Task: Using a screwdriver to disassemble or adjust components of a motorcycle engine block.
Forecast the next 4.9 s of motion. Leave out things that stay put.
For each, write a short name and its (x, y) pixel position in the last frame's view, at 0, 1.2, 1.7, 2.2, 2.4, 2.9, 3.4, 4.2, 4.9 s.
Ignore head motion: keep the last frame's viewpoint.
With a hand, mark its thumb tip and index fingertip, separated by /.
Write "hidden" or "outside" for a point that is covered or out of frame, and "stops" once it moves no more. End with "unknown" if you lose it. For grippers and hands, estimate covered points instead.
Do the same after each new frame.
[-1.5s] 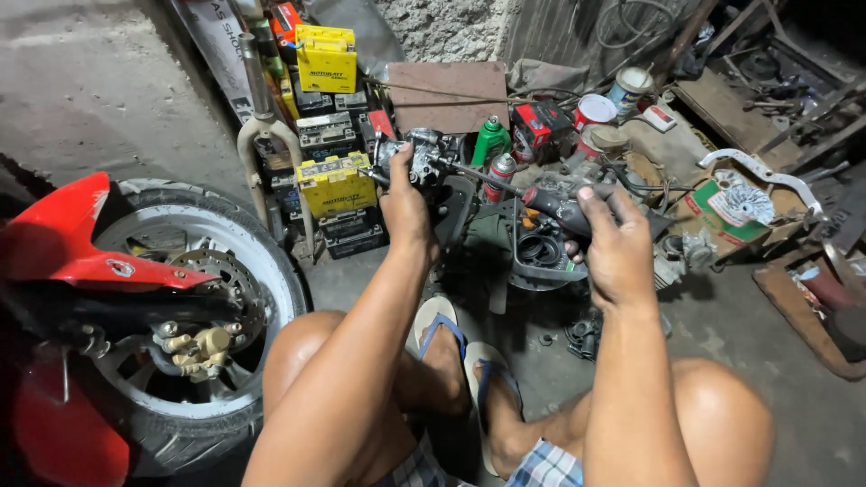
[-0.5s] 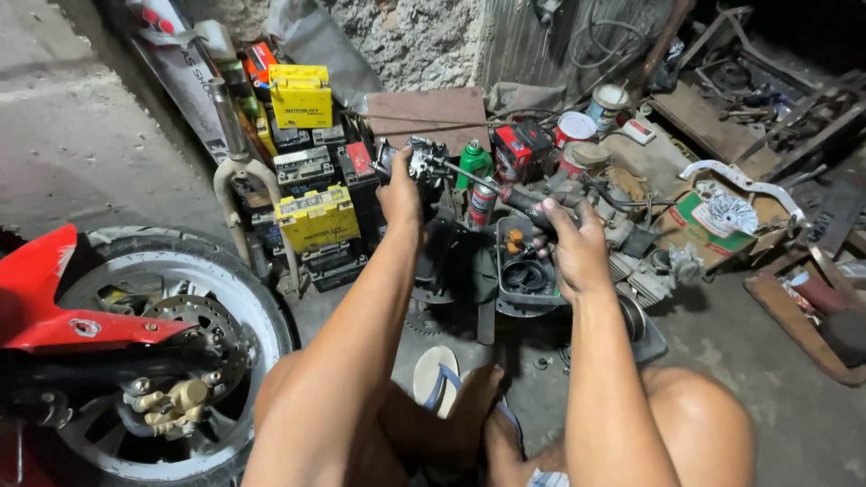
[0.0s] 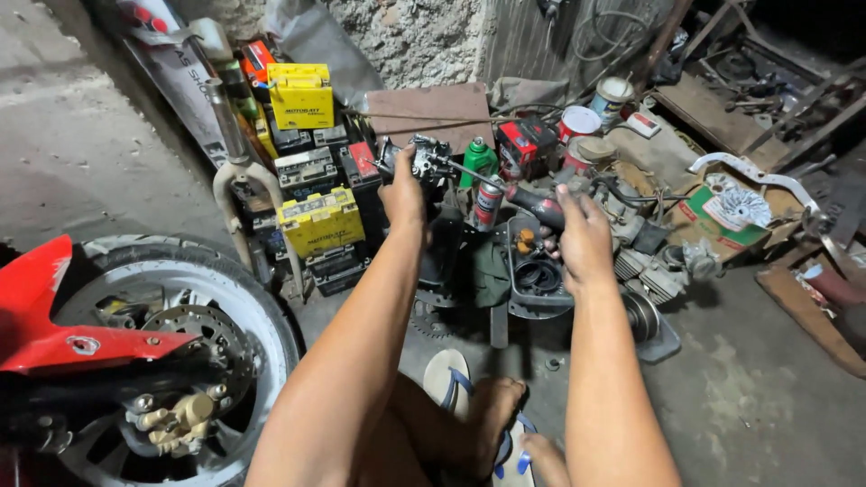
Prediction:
small metal carburetor: (421, 161) (429, 176) (424, 188) (412, 198) (412, 198) (425, 192) (414, 205) (412, 219) (415, 222)
screwdriver with black and red handle: (513, 193) (530, 218) (519, 225) (510, 228) (508, 234) (514, 231) (507, 237) (501, 244) (505, 251)
left hand: (413, 149)/(404, 176) (414, 172)/(403, 197) (414, 181)/(407, 200) (397, 191)/(390, 212) (400, 191)/(390, 211) (410, 186)/(402, 205) (406, 194)/(389, 218) (400, 205)/(391, 225) (399, 208)/(392, 230)
right hand: (564, 183)/(557, 204) (586, 219)/(580, 223) (572, 227)/(564, 233) (556, 232)/(559, 225) (566, 231)/(554, 238) (564, 236)/(566, 237) (552, 237)/(554, 236) (550, 239)/(545, 245) (567, 242)/(552, 251)

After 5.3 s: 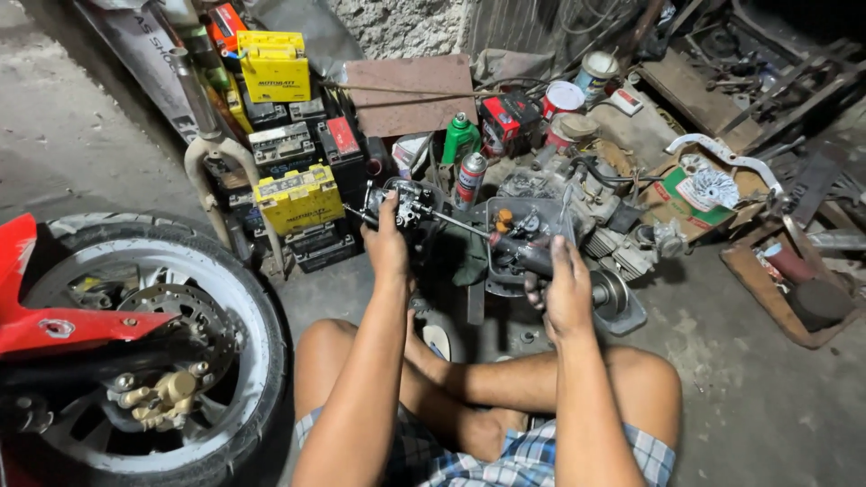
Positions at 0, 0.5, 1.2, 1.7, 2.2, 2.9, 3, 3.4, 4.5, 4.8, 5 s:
small metal carburetor: (405, 204) (396, 210) (401, 207) (402, 198) (407, 191) (402, 192) (403, 192) (406, 193) (398, 211) (391, 207) (384, 205)
left hand: (391, 193)/(380, 212) (382, 204)/(371, 223) (394, 189)/(369, 214) (392, 184)/(372, 208) (399, 175)/(375, 202) (390, 178)/(368, 203) (391, 178)/(368, 205) (391, 182)/(369, 206) (391, 205)/(373, 226) (378, 199)/(360, 222) (371, 192)/(354, 217)
right hand: (564, 238)/(540, 244) (542, 243)/(529, 245) (536, 245)/(540, 239) (547, 238)/(535, 239) (541, 236)/(542, 232) (537, 236)/(536, 232) (537, 237)/(539, 232) (552, 232)/(539, 241) (563, 251)/(550, 258) (546, 239)/(536, 246) (540, 230)/(530, 238)

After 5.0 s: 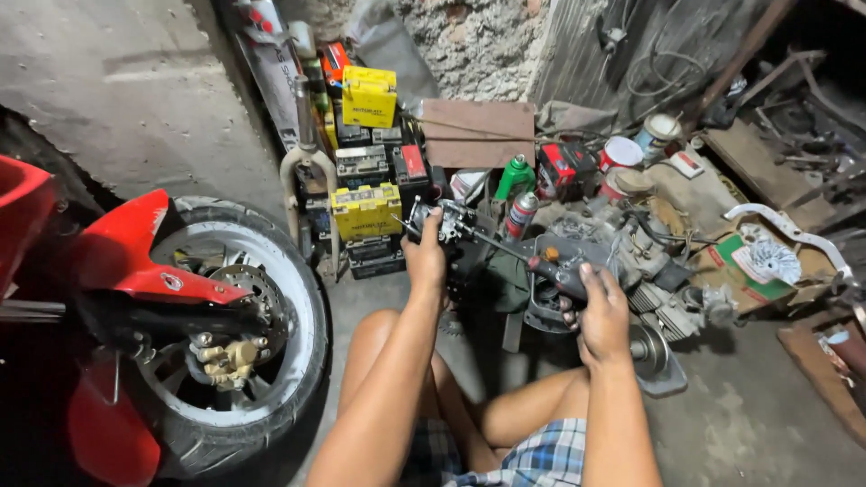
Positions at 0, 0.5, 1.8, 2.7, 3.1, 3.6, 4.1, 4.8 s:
right hand: (588, 264)/(577, 270) (586, 266)/(575, 270) (566, 276)/(572, 268) (575, 266)/(557, 273) (582, 265)/(561, 277) (567, 269)/(567, 269) (567, 268)/(564, 270) (577, 265)/(567, 268)

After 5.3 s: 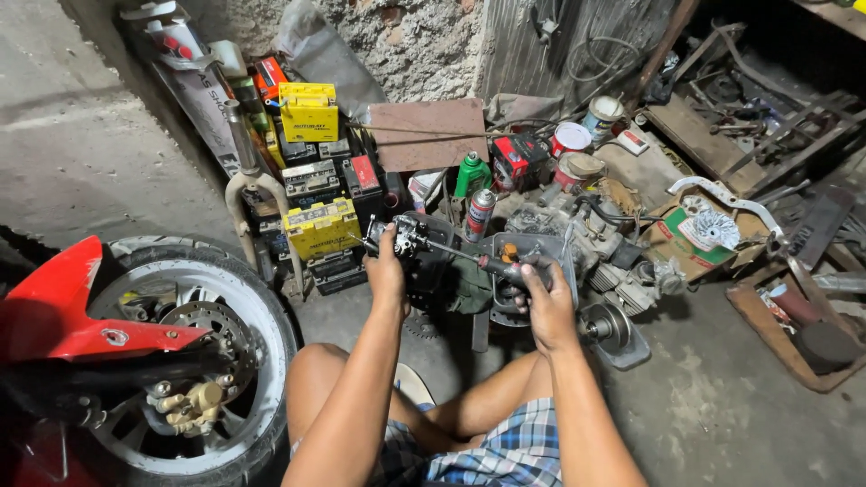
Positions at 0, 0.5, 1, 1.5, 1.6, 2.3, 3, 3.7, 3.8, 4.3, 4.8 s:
left hand: (388, 229)/(376, 250) (385, 229)/(373, 248) (389, 231)/(378, 250) (400, 217)/(380, 241) stops
right hand: (527, 266)/(526, 262) (525, 264)/(525, 260) (533, 264)/(524, 264) (533, 266)/(530, 267) (531, 265)/(531, 265) (535, 264)/(531, 264) (555, 259)/(533, 265) (536, 260)/(535, 259) (538, 260)/(534, 261) (533, 260)/(533, 258) (540, 259)/(532, 264)

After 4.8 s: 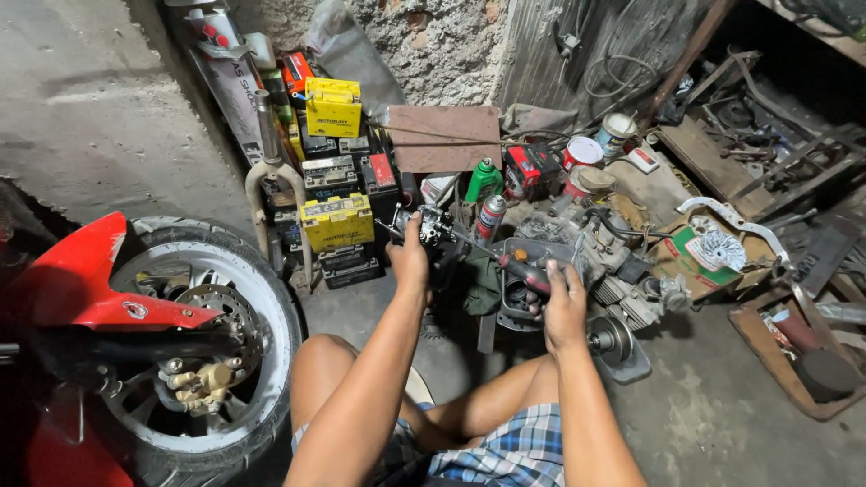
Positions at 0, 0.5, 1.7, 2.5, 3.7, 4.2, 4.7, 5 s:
right hand: (553, 262)/(544, 267) (552, 262)/(546, 262) (550, 261)/(554, 253) (547, 262)/(553, 250) (540, 267)/(540, 260) (537, 264)/(548, 253) stops

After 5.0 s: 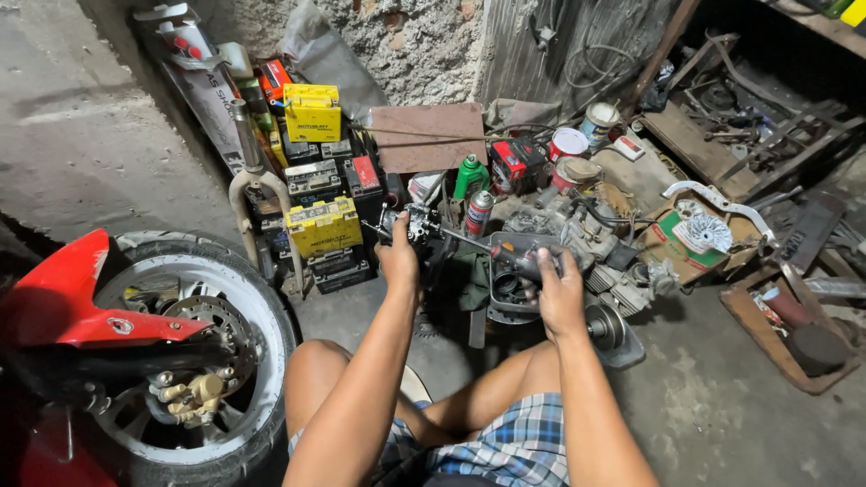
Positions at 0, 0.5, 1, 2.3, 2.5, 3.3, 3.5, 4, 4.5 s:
right hand: (543, 251)/(538, 250) (535, 251)/(536, 239) (531, 254)/(539, 238) (540, 250)/(538, 240) (534, 252)/(540, 239) (540, 246)/(549, 228) (552, 243)/(538, 236) (546, 244)/(538, 245) (551, 244)/(538, 249)

